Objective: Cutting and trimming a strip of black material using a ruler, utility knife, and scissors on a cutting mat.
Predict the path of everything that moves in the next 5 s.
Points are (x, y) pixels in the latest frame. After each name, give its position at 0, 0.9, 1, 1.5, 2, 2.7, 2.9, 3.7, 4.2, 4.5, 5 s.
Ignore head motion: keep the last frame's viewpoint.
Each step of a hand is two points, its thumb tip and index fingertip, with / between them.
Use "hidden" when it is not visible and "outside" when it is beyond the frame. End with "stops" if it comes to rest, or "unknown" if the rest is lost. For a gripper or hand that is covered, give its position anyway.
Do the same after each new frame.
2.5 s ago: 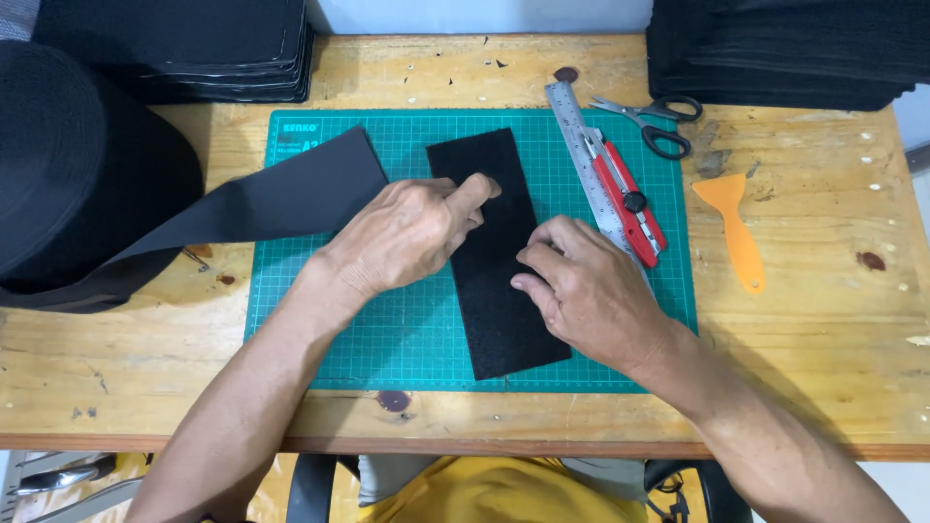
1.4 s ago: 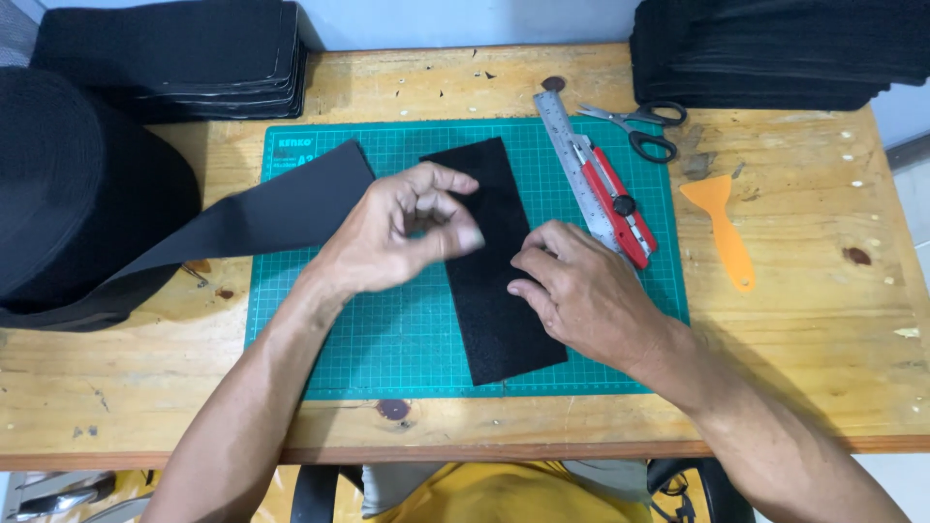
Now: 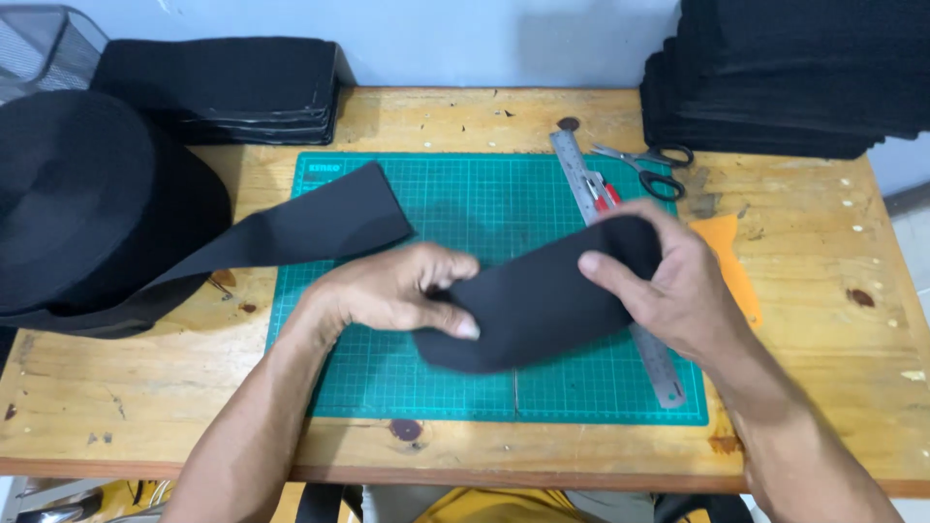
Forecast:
black rectangular fabric piece: (541, 302) (539, 307) (541, 272) (535, 241) (466, 376) (459, 320) (455, 307) (469, 324) (541, 208) (516, 201) (470, 195)
black-handled scissors: (647, 166) (647, 166) (647, 166) (647, 166) (647, 166) (644, 178) (648, 187) (584, 222) (676, 165) (647, 182) (594, 154)
left hand: (470, 321)/(477, 299) (462, 312)/(452, 286) (463, 272)/(453, 251) (432, 235)/(443, 199) (501, 331)/(508, 302) (466, 254)/(461, 262) (459, 236)/(454, 247) (506, 279)/(500, 253) (491, 232)/(476, 220) (573, 329)/(566, 261) (556, 232)/(536, 217)
right hand: (590, 264)/(600, 226) (613, 293)/(601, 280) (620, 261)/(613, 245) (641, 218)/(636, 197) (547, 308)/(540, 295) (657, 203)/(675, 187) (656, 209)/(678, 188) (566, 262)/(598, 216) (637, 199)/(684, 177) (606, 215)/(644, 194) (572, 200)/(614, 165)

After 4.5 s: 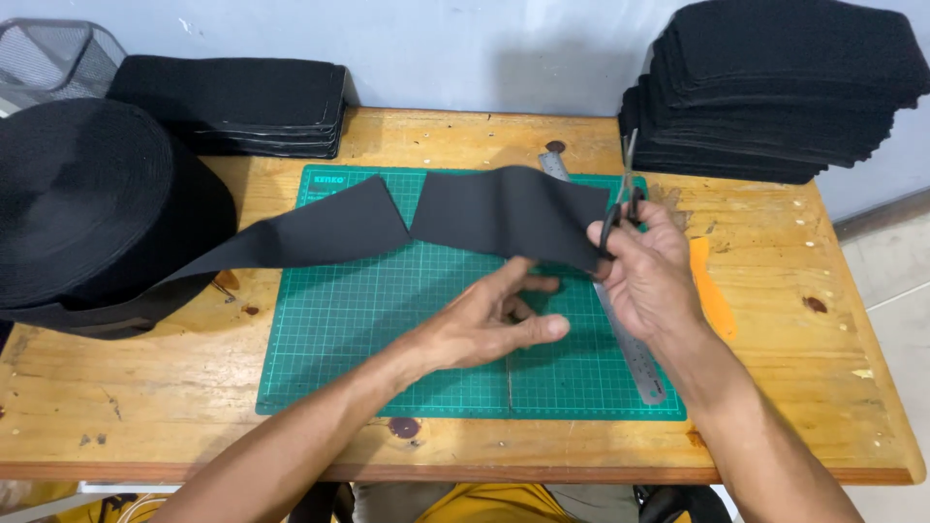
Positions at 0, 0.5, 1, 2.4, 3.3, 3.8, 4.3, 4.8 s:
black rectangular fabric piece: (509, 212) (469, 203) (420, 169) (405, 165) (415, 172) (420, 175) (425, 181) (427, 185)
black-handled scissors: (625, 196) (579, 169) (579, 184) (512, 238) (521, 232) (525, 228) (529, 225) (531, 224)
left hand: (563, 322)/(554, 265) (546, 236)/(528, 224) (487, 182)/(487, 184) (485, 178)/(464, 159) (495, 191)/(482, 175) (501, 198)/(490, 185) (507, 202)/(493, 186) (511, 203)/(499, 191)
right hand: (589, 224)/(623, 207) (560, 209)/(596, 179) (558, 203)/(559, 205) (503, 261)/(506, 280) (507, 255)/(513, 275) (510, 248)/(511, 270) (516, 243)/(517, 268) (519, 242)/(518, 268)

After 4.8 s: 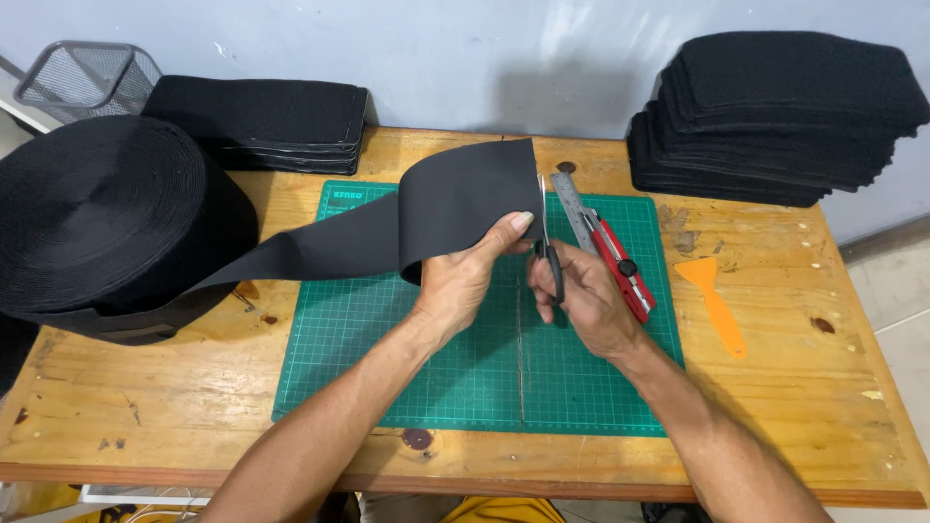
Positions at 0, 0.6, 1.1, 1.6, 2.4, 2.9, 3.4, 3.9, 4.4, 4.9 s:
black rectangular fabric piece: (446, 202) (461, 221) (506, 190) (469, 293) (447, 263) (453, 265) (458, 270) stops
black-handled scissors: (546, 241) (575, 216) (609, 196) (545, 234) (533, 260) stops
left hand: (527, 221)/(515, 209) (548, 234)/(534, 249) (542, 226)/(557, 223) (520, 252)/(508, 246) (484, 203)/(476, 210) (495, 208)/(486, 216) (497, 218)/(488, 225) (499, 217)/(490, 230) stops
right hand: (534, 259)/(533, 283) (554, 243)/(571, 229) (582, 228)/(603, 209) (530, 276)/(548, 245) (529, 282)/(531, 299) (525, 279)/(536, 302) (524, 285)/(539, 302) (525, 278)/(538, 301) stops

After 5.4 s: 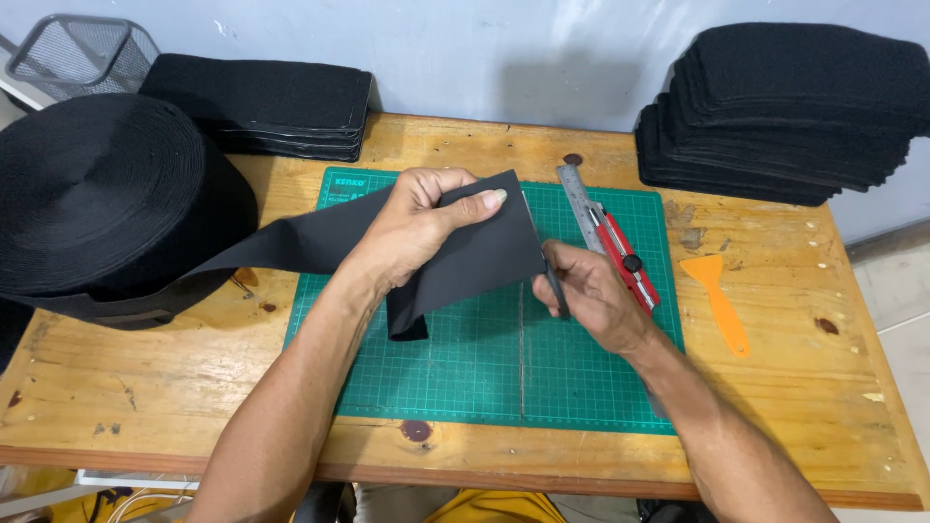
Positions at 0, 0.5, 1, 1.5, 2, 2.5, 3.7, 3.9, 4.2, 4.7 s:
black rectangular fabric piece: (459, 259) (459, 262) (483, 288) (494, 228) (504, 216) (440, 147) (458, 160) (464, 165) stops
black-handled scissors: (543, 254) (543, 254) (574, 221) (564, 233) (582, 211) (545, 250) stops
left hand: (503, 202)/(494, 213) (503, 203)/(494, 214) (532, 225)/(521, 233) (520, 215)/(507, 183) (540, 246)/(534, 204) (483, 172)/(458, 139) (500, 186)/(478, 156) (503, 192)/(485, 160) (505, 198)/(486, 163) (510, 200)/(489, 163)
right hand: (529, 279)/(545, 298) (528, 281)/(546, 298) (555, 250)/(570, 234) (547, 255)/(568, 230) (566, 234)/(580, 227) (537, 269)/(537, 286) stops

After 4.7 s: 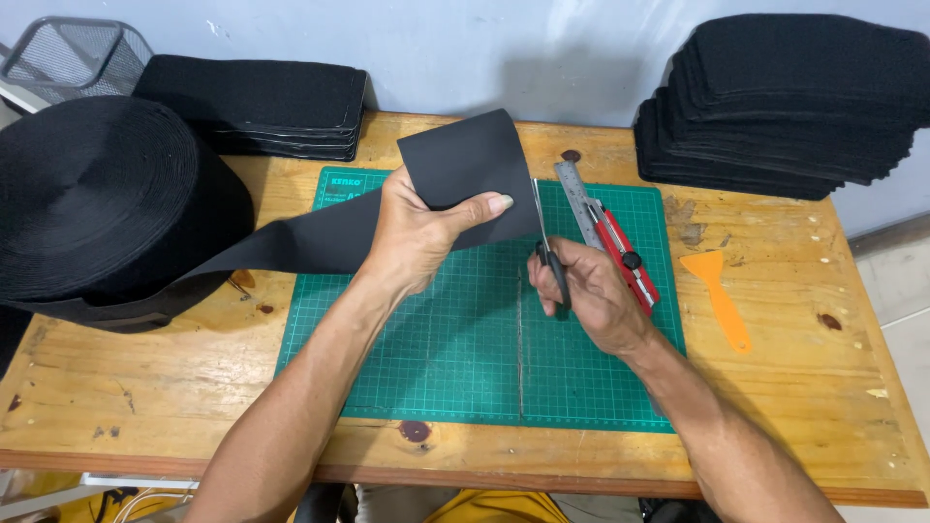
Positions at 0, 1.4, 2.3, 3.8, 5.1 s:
black rectangular fabric piece: (465, 164) (469, 168) (465, 165) (475, 174) (482, 204)
black-handled scissors: (546, 244) (571, 226) (542, 250) (553, 249) (563, 237)
left hand: (506, 198)/(485, 161) (491, 178)/(471, 152) (484, 171)/(467, 147) (504, 192)/(483, 166) (498, 181)/(477, 158)
right hand: (530, 268)/(537, 290) (553, 251)/(554, 256) (531, 275)/(538, 288) (537, 273)/(545, 283) (544, 271)/(560, 260)

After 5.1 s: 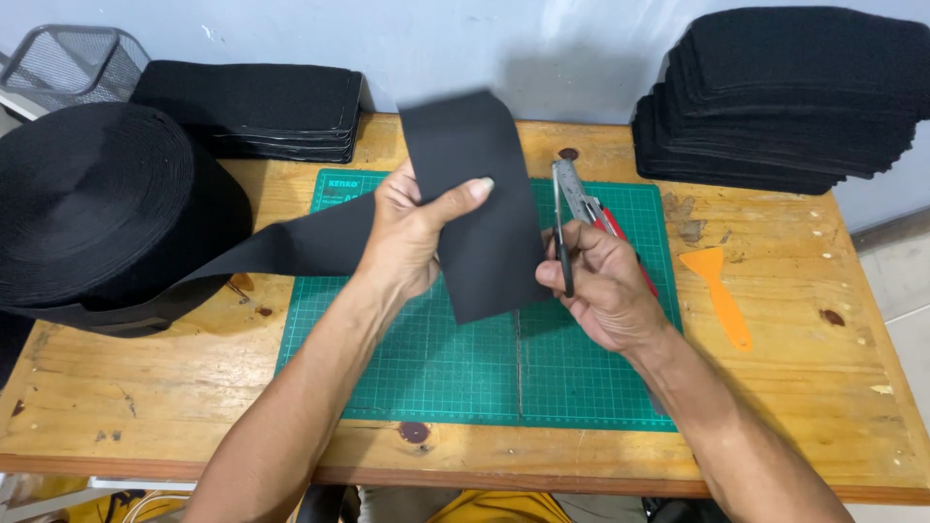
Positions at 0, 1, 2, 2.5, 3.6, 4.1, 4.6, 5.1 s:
black rectangular fabric piece: (477, 203) (472, 200) (480, 207) (488, 211) (466, 214) (472, 217) (479, 225) (485, 232)
black-handled scissors: (559, 235) (551, 240) (550, 240) (571, 229) (536, 248) (540, 244) (542, 240) (545, 237)
left hand: (492, 180)/(471, 158) (487, 179)/(468, 162) (503, 193)/(483, 171) (507, 199)/(488, 175) (480, 176)/(463, 166) (492, 182)/(476, 170) (500, 190)/(483, 180) (507, 197)/(490, 186)
right hand: (540, 270)/(557, 259) (538, 257)/(534, 277) (533, 262)/(539, 283) (542, 257)/(551, 256) (532, 266)/(538, 280) (532, 263)/(540, 284) (531, 263)/(541, 287) (534, 258)/(542, 278)

